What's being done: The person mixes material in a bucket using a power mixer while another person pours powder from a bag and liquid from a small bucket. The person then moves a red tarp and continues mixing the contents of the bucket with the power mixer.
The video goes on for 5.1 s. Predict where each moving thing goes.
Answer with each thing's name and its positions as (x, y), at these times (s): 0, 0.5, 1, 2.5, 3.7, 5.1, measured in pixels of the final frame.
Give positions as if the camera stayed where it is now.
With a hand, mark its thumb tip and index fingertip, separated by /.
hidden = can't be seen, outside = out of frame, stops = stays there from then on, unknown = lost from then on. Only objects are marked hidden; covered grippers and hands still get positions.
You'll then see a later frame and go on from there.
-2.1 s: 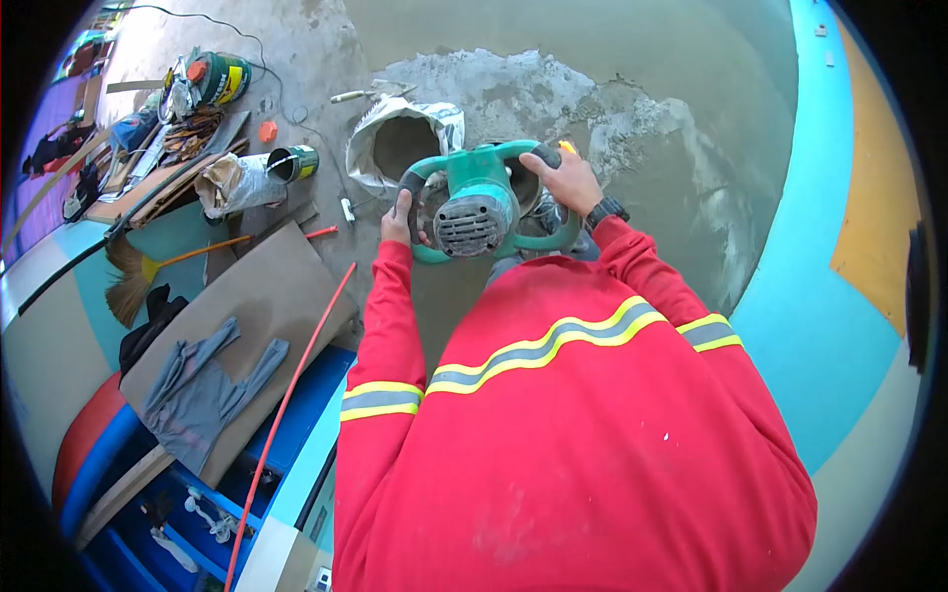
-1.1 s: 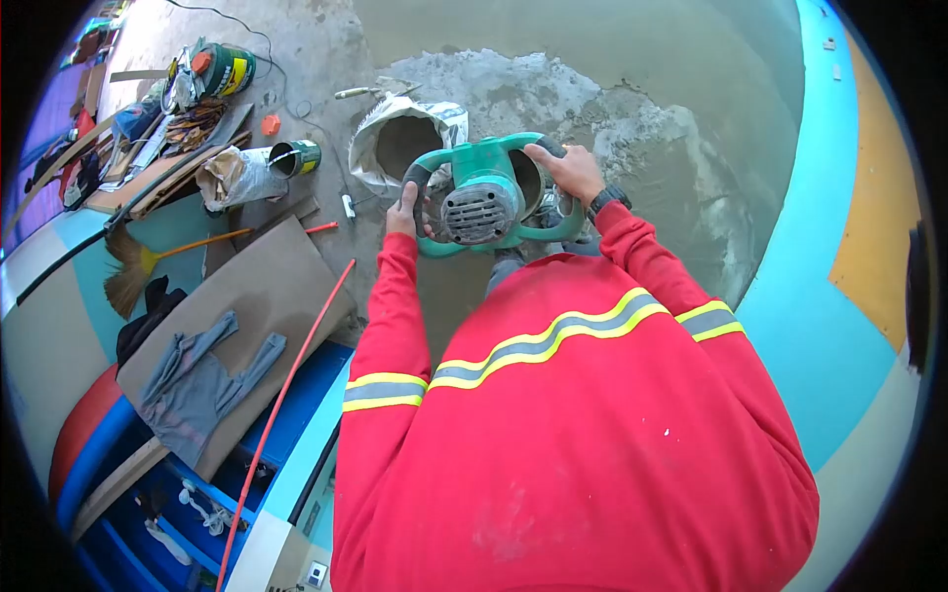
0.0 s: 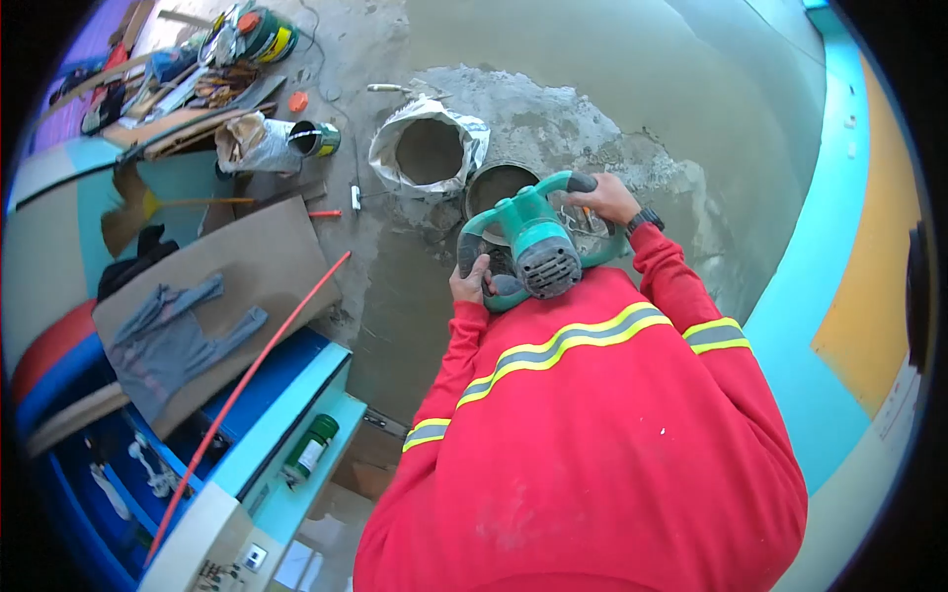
green power mixer: (533, 237) (547, 248) (546, 246) (504, 211) (534, 182) (572, 195)
left hand: (483, 257)/(481, 261) (508, 287)/(500, 284) (524, 296)/(522, 295) (517, 270)/(517, 273) (540, 241)/(535, 243) (534, 235)/(517, 229)
right hand: (572, 197)/(583, 194) (579, 207)/(582, 194) (554, 191)/(559, 176) (474, 165)/(479, 152) (505, 135)/(513, 125) (591, 149)/(597, 149)

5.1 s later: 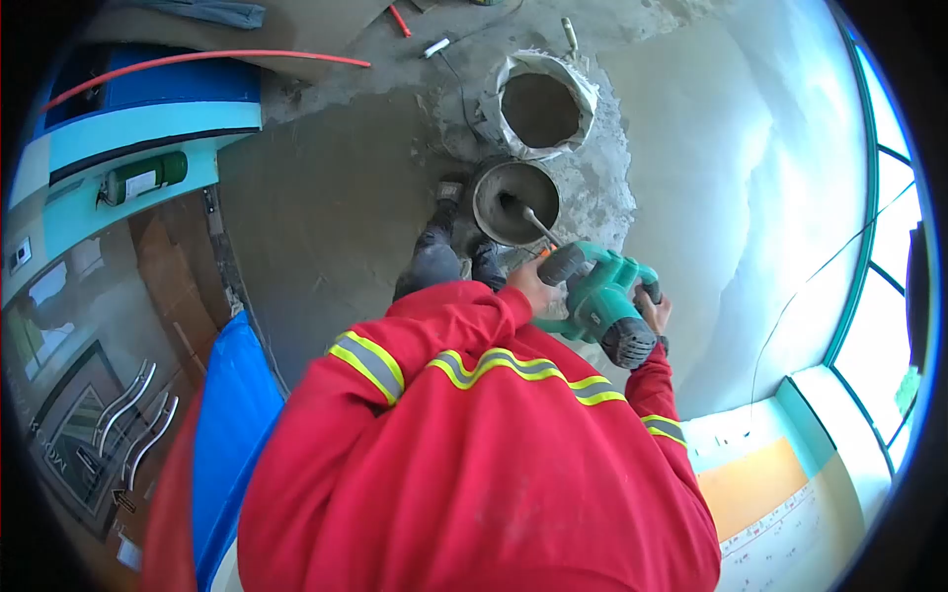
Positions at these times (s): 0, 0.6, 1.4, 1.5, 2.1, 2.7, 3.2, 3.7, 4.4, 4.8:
green power mixer: (600, 296) (565, 290) (554, 268) (543, 271) (517, 272) (510, 269) (520, 274) (528, 279) stops
left hand: (560, 289)/(551, 265) (514, 278)/(510, 262) (501, 254)/(494, 240) (492, 251)/(485, 235) (465, 237)/(460, 224) (461, 236)/(456, 227) (471, 243)/(466, 232) (478, 251)/(470, 242) (485, 246)/(481, 234) (482, 250)/(477, 238)
right hand: (638, 288)/(637, 291) (609, 284)/(614, 289) (603, 266)/(606, 275) (594, 273)/(597, 279) (563, 290)/(567, 291) (561, 287)/(566, 291) (570, 293)/(576, 294) (578, 295)/(584, 299) stops

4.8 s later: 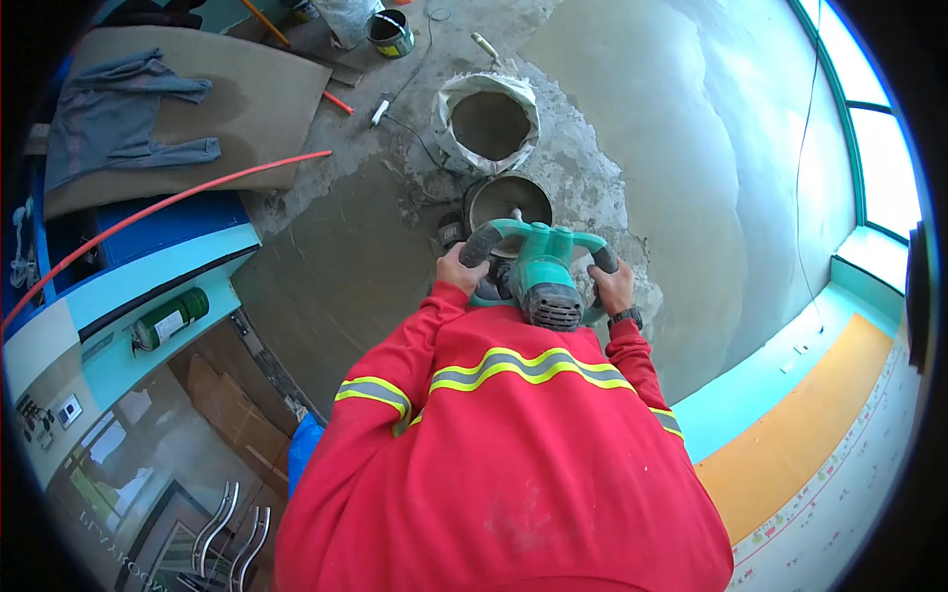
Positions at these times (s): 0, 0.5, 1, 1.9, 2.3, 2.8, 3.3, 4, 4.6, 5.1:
green power mixer: (544, 269) (539, 271) (525, 265) (504, 288) (529, 283) (553, 270) (572, 271) (568, 277) (550, 278) (532, 273)
left hand: (487, 262)/(479, 254) (479, 268)/(471, 267) (442, 268)/(459, 279) (431, 329)/(459, 327) (452, 312)/(474, 314) (483, 290)/(499, 299) (507, 281)/(513, 285) (502, 269)/(511, 279) (486, 250)/(485, 267) (472, 233)/(470, 251)
right hand: (594, 268)/(598, 269) (586, 256)/(594, 261) (570, 209)/(585, 233) (515, 209)/(549, 225) (551, 204)/(575, 220) (585, 201)/(597, 220) (605, 213)/(613, 229) (616, 235)/(619, 252) (605, 244)/(605, 264) (595, 249)/(591, 269)

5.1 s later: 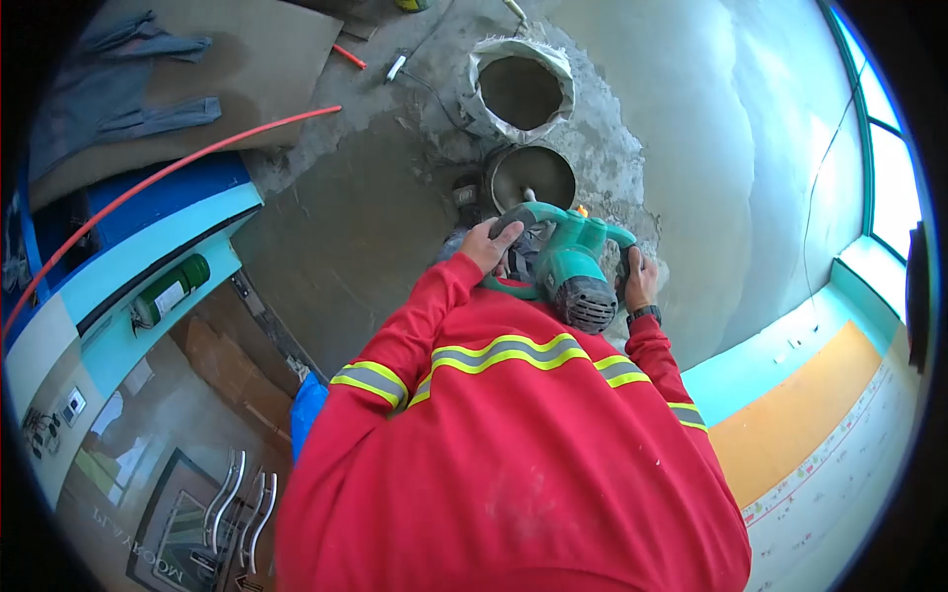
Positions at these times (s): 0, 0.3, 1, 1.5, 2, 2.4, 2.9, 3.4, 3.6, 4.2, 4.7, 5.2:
green power mixer: (572, 265) (567, 247) (577, 215) (587, 212) (574, 209) (571, 209) (579, 210) (590, 215) (598, 221) (601, 225) (618, 244) (627, 249)
left hand: (518, 223)/(510, 238) (500, 212)/(500, 229) (508, 201)/(516, 222) (529, 179)/(527, 204) (527, 157)/(522, 177) (544, 142)/(511, 137) (585, 137)/(549, 129) (612, 144)/(575, 127) (627, 153)/(590, 133) (624, 154)/(585, 132) (659, 183)/(622, 158) (675, 202)/(645, 169)
right hand: (634, 246)/(625, 262) (626, 218)/(626, 235) (625, 167)/(631, 189) (645, 181)/(642, 203) (640, 195)/(634, 216) (638, 218)/(617, 234) (638, 237)/(610, 246) (642, 251)/(613, 255) (645, 259)/(617, 261) (652, 257)/(625, 260) (656, 286)/(629, 281) (656, 299)/(627, 291)

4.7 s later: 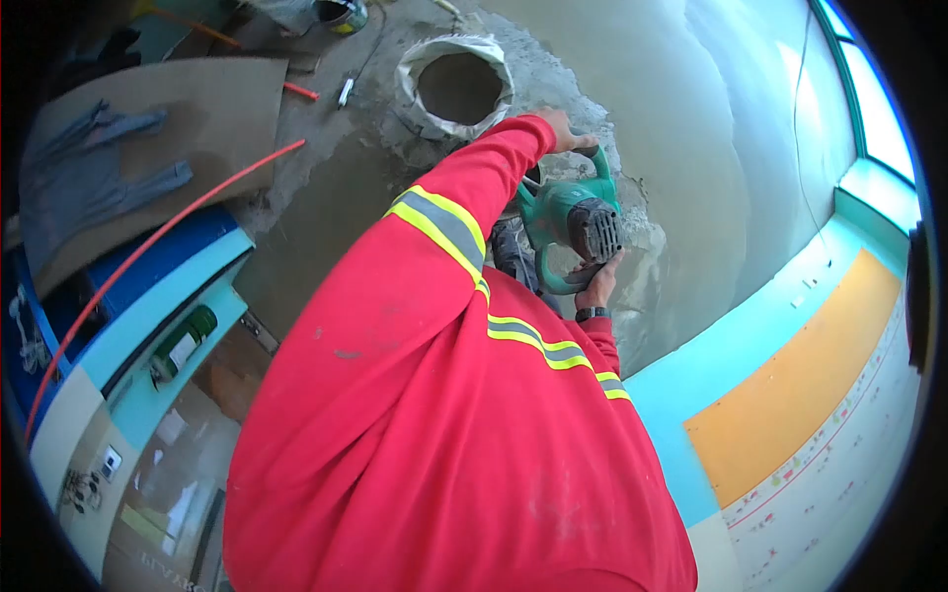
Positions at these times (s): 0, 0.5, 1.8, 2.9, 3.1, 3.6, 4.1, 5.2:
green power mixer: (572, 216) (583, 219) (589, 230) (560, 223) (541, 227) (530, 238) (554, 238) (583, 233)
left hand: (595, 143)/(557, 127) (621, 159)/(586, 133) (647, 193)/(617, 162) (484, 233)/(507, 257) (478, 269)/(513, 280) (486, 290)/(513, 297) (509, 281)/(523, 294) (539, 266)/(544, 276)
right hand: (623, 250)/(596, 252) (626, 264)/(596, 262) (609, 285)/(582, 277) (583, 157)/(601, 176) (533, 154)/(566, 162) (508, 163)/(538, 162) (547, 154)/(567, 162) (595, 160)/(603, 172)

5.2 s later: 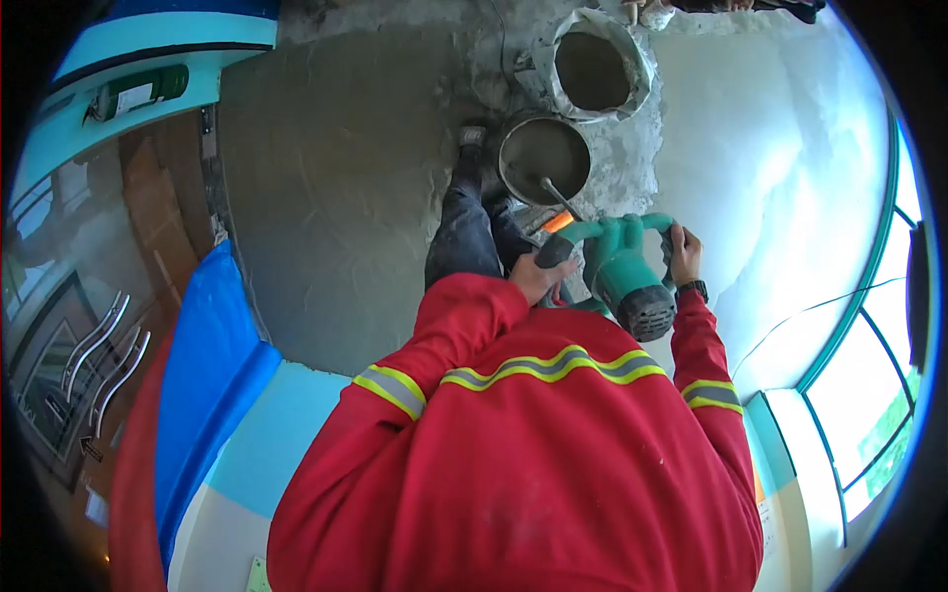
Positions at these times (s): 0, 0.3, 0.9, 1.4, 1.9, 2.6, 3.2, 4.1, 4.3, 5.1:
green power mixer: (622, 271) (627, 282) (609, 295) (615, 271) (636, 244) (621, 251) (611, 271) (601, 309) (585, 297) (563, 309)
left hand: (574, 268)/(566, 279) (592, 274)/(581, 280) (585, 270)/(574, 268) (579, 245)/(563, 257) (584, 233)/(570, 242) (567, 242)/(557, 251) (570, 256)/(556, 264) (567, 287)/(557, 282) (545, 275)/(536, 269) (542, 260)/(531, 243)
right hand: (674, 227)/(665, 239) (680, 245)/(669, 254) (661, 279)/(649, 285) (673, 250)/(661, 258) (691, 207)/(677, 217) (680, 208)/(669, 221) (668, 245)/(662, 250) (656, 298)/(636, 296) (644, 288)/(628, 298) (634, 320)/(604, 319)

